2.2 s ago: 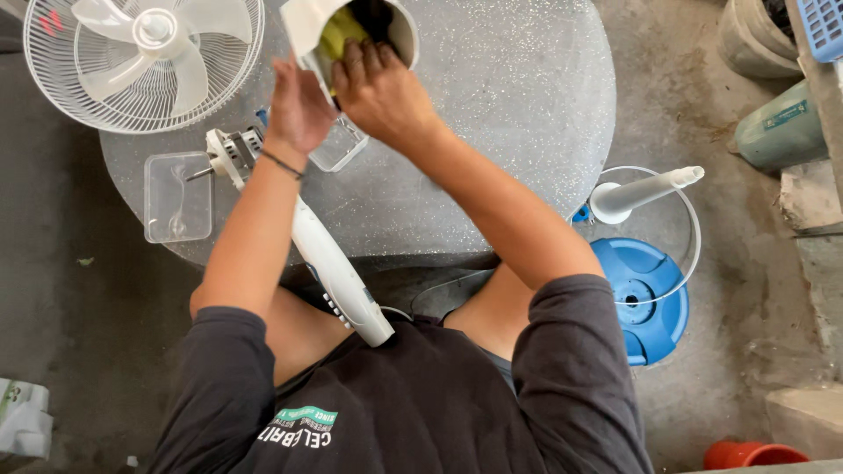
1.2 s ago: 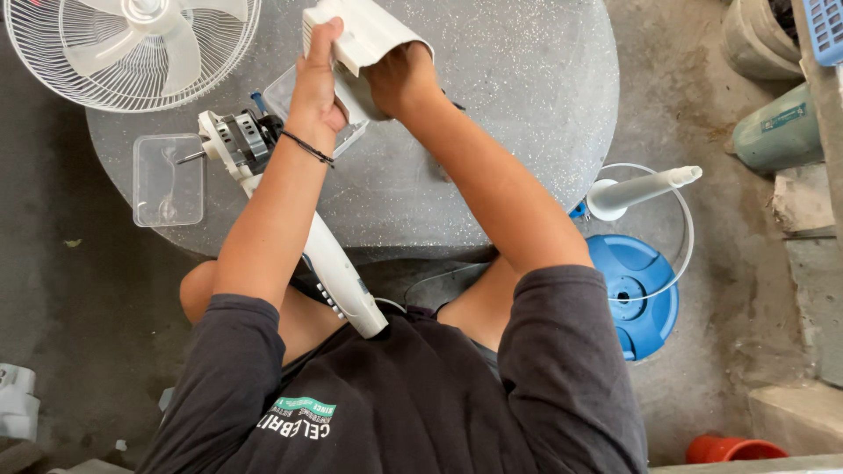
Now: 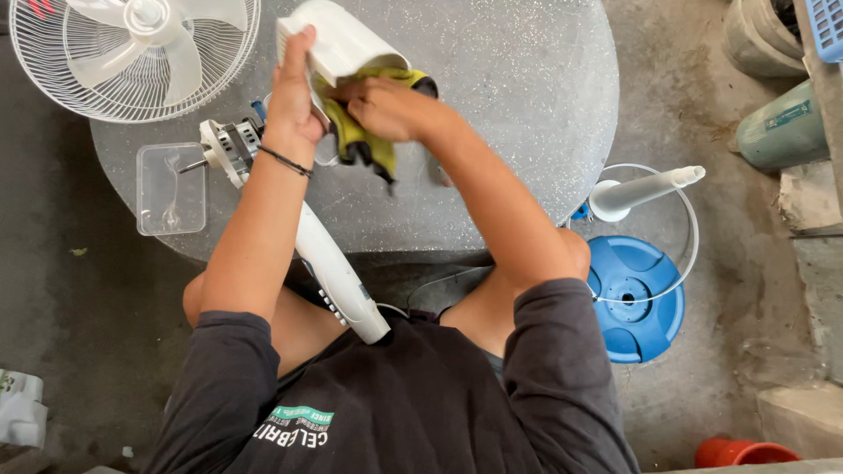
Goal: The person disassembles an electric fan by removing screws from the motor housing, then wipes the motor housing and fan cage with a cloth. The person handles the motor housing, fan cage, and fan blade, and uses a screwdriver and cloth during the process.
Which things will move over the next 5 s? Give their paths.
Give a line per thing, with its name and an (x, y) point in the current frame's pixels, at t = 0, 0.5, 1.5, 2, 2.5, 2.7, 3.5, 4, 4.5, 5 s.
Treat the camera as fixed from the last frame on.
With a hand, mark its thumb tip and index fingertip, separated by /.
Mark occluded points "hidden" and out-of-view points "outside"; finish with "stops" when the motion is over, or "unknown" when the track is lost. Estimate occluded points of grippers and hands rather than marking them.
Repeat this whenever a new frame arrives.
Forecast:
white plastic motor housing cover: (342, 47) (331, 44) (337, 46) (309, 44) (287, 42) (319, 42) (337, 35) (312, 38) (348, 54) (326, 61)
yellow and grey cloth: (366, 116) (381, 78) (350, 89) (401, 114) (402, 94) (364, 80) (368, 100) (417, 116) (406, 91) (389, 115)
left hand: (307, 33)/(322, 30) (296, 17)/(303, 18) (287, 31)/(328, 27) (252, 24)/(293, 16) (212, 25)/(270, 4) (265, 18)/(315, 21) (292, 34)/(344, 34) (240, 1)/outside (346, 45)/(321, 35) (292, 37)/(314, 44)
right hand: (353, 109)/(341, 95) (378, 120)/(356, 83) (331, 108)/(327, 91) (422, 107)/(419, 88) (426, 97)/(434, 51) (377, 125)/(345, 81) (347, 119)/(344, 105) (414, 113)/(436, 57) (340, 98)/(331, 71) (352, 113)/(346, 94)

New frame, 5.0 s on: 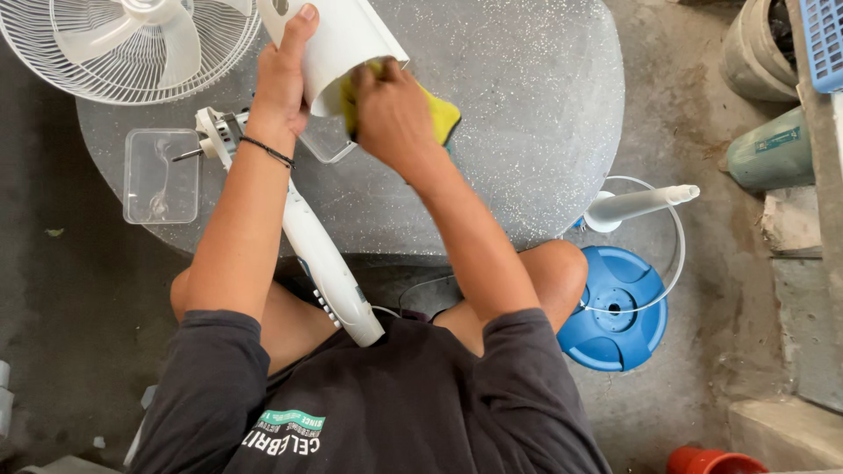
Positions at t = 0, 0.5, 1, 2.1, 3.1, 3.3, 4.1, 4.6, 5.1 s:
white plastic motor housing cover: (340, 45) (328, 49) (376, 61) (334, 63) (365, 89) (366, 100) (373, 108) (344, 93) (346, 82)
yellow and grey cloth: (402, 108) (432, 110) (433, 60) (407, 85) (374, 64) (384, 55) (394, 81) (457, 82) (408, 110)
left hand: (307, 16)/(327, 25) (259, 3)/(317, 8) (337, 53)/(339, 26) (352, 118)/(341, 52) (377, 137)/(323, 45) (381, 146)/(347, 64) (387, 132)/(360, 51) (363, 153)/(310, 38) (375, 135)/(309, 23)
right hand: (363, 103)/(359, 82) (449, 96)/(452, 71) (408, 101)/(431, 58) (377, 113)/(376, 65) (348, 108)/(327, 66) (361, 71)/(348, 37) (381, 93)/(380, 55) (495, 66)/(483, 45) (389, 144)/(396, 117)

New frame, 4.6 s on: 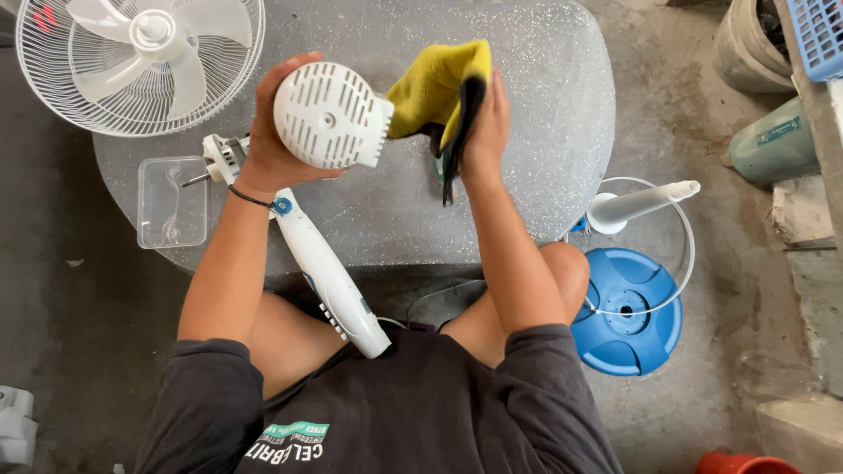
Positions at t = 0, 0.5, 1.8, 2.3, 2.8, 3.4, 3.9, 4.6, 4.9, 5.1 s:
white plastic motor housing cover: (332, 116) (334, 105) (351, 117) (360, 129) (358, 134) (357, 114) (354, 98) (350, 124) (356, 129) (348, 120)
yellow and grey cloth: (443, 97) (395, 127) (395, 122) (390, 98) (371, 112) (413, 93) (391, 113) (372, 105) (403, 102) (410, 97)
left hand: (354, 171)/(295, 67) (365, 153)/(296, 52) (372, 185)/(307, 76) (370, 185)/(335, 97) (366, 184)/(328, 93) (360, 205)/(300, 85) (370, 165)/(311, 98) (361, 160)/(327, 104) (363, 189)/(337, 126) (355, 188)/(277, 93)
right hand: (477, 80)/(465, 60) (380, 160)/(384, 135) (392, 136)/(386, 102) (395, 97)/(377, 72) (368, 121)/(353, 101) (422, 84)/(424, 67) (350, 138)/(330, 112) (345, 140)/(326, 119) (409, 83)/(404, 84) (422, 93)/(408, 100)

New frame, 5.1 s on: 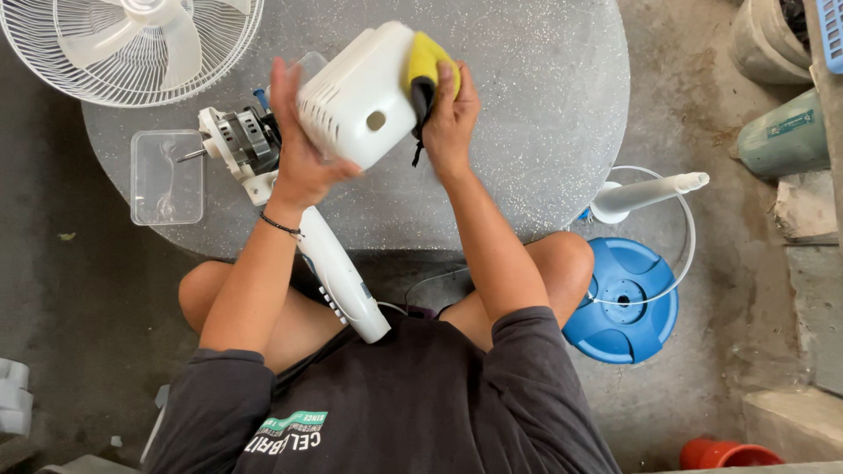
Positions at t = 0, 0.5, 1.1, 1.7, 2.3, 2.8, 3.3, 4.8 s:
white plastic motor housing cover: (361, 97) (351, 78) (361, 112) (354, 116) (449, 111) (449, 116) (444, 126) (606, 56)
yellow and grey cloth: (428, 76) (418, 78) (407, 46) (479, 84) (528, 101) stops
fan motor with white neck column: (307, 219) (307, 219) (307, 219) (307, 219) (307, 219) (307, 219) (307, 219) (360, 104)
left hand: (366, 172)/(287, 63) (375, 149)/(313, 80) (381, 182)/(289, 84) (367, 195)/(291, 102) (440, 233)/(409, 175) (395, 415)/(396, 446) (283, 210)/(237, 211) (380, 85)/outside
right hand: (441, 72)/(425, 79) (382, 129)/(385, 90) (389, 72)/(380, 50) (516, 48)/(514, 41) (475, 143)/(480, 106) (471, 150)/(494, 111) (476, 152)/(492, 123) (648, 157)/(739, 45)

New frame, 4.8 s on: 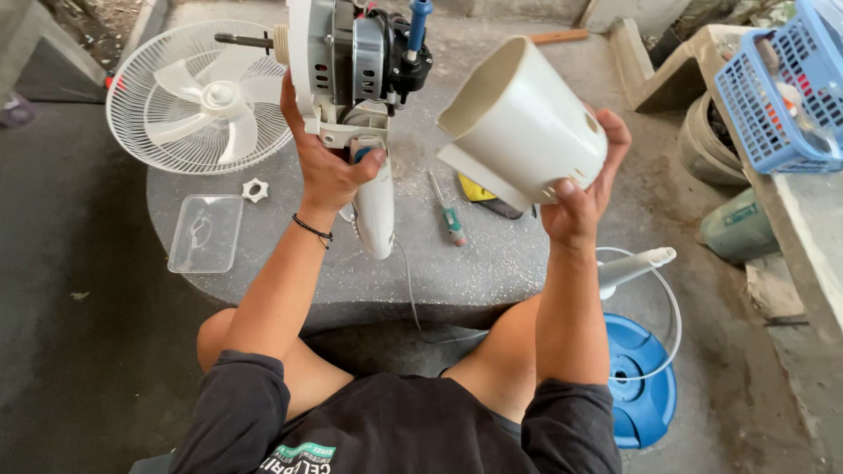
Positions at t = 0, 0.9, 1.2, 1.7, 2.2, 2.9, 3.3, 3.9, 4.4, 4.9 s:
white plastic motor housing cover: (523, 124) (442, 85) (432, 85) (413, 89) (406, 91) (372, 102) (362, 103) (356, 102) (354, 104) (351, 115)
fan motor with white neck column: (365, 145) (369, 166) (374, 167) (370, 166) (367, 169) (358, 182) (353, 184) (349, 187) (352, 182) (347, 189)
left hand: (378, 150)/(295, 76) (387, 169)/(314, 93) (389, 171)/(320, 95) (380, 167)/(312, 95) (376, 169)/(309, 94) (302, 172)/(295, 74) (269, 171)/(290, 83) (267, 164)/(296, 111) (213, 117)/(284, 101) (289, 138)/(222, 116)
right hand: (561, 181)/(603, 115) (479, 138)/(510, 45) (470, 136)/(498, 45) (451, 132)/(487, 29) (441, 136)/(484, 32) (402, 154)/(443, 48) (395, 152)/(433, 44) (389, 156)/(429, 51) (392, 144)/(433, 47) (385, 154)/(429, 59)

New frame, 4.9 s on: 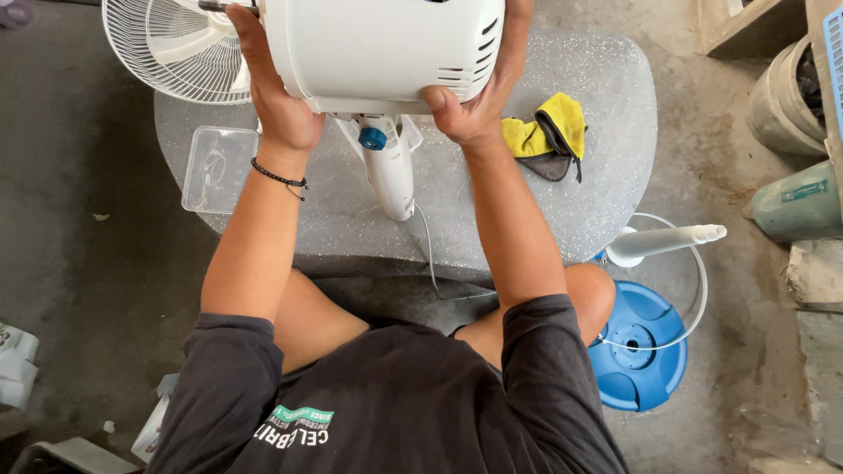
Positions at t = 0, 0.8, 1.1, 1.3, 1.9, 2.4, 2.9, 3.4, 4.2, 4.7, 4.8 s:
white plastic motor housing cover: (393, 42) (410, 40) (417, 39) (450, 31) outside outside outside (521, 28) (413, 49) (377, 64) (375, 59)
fan motor with white neck column: (378, 136) (386, 148) (386, 146) (406, 142) (443, 131) (446, 132) (445, 134) (429, 138) (391, 135) (378, 154) (377, 153)
left hand: (316, 62)/(239, 25) (297, 116)/(336, 64) (312, 113)/(350, 60) (356, 131)/(330, 22) (478, 124)/outside (464, 142)/(401, 33) (414, 91)/(415, 56) (432, 135)/(386, 39) (304, 67)/(324, 1) (258, 77)/(302, 51) (253, 83)/(289, 51)
right hand: (428, 98)/outside (450, 105)/outside (454, 110)/outside (499, 89)/outside (585, 8)/outside (594, 13)/outside (597, 11)/outside (583, 24)/outside (389, 118)/(514, 23) (339, 126)/(478, 73) (357, 127)/(484, 45)

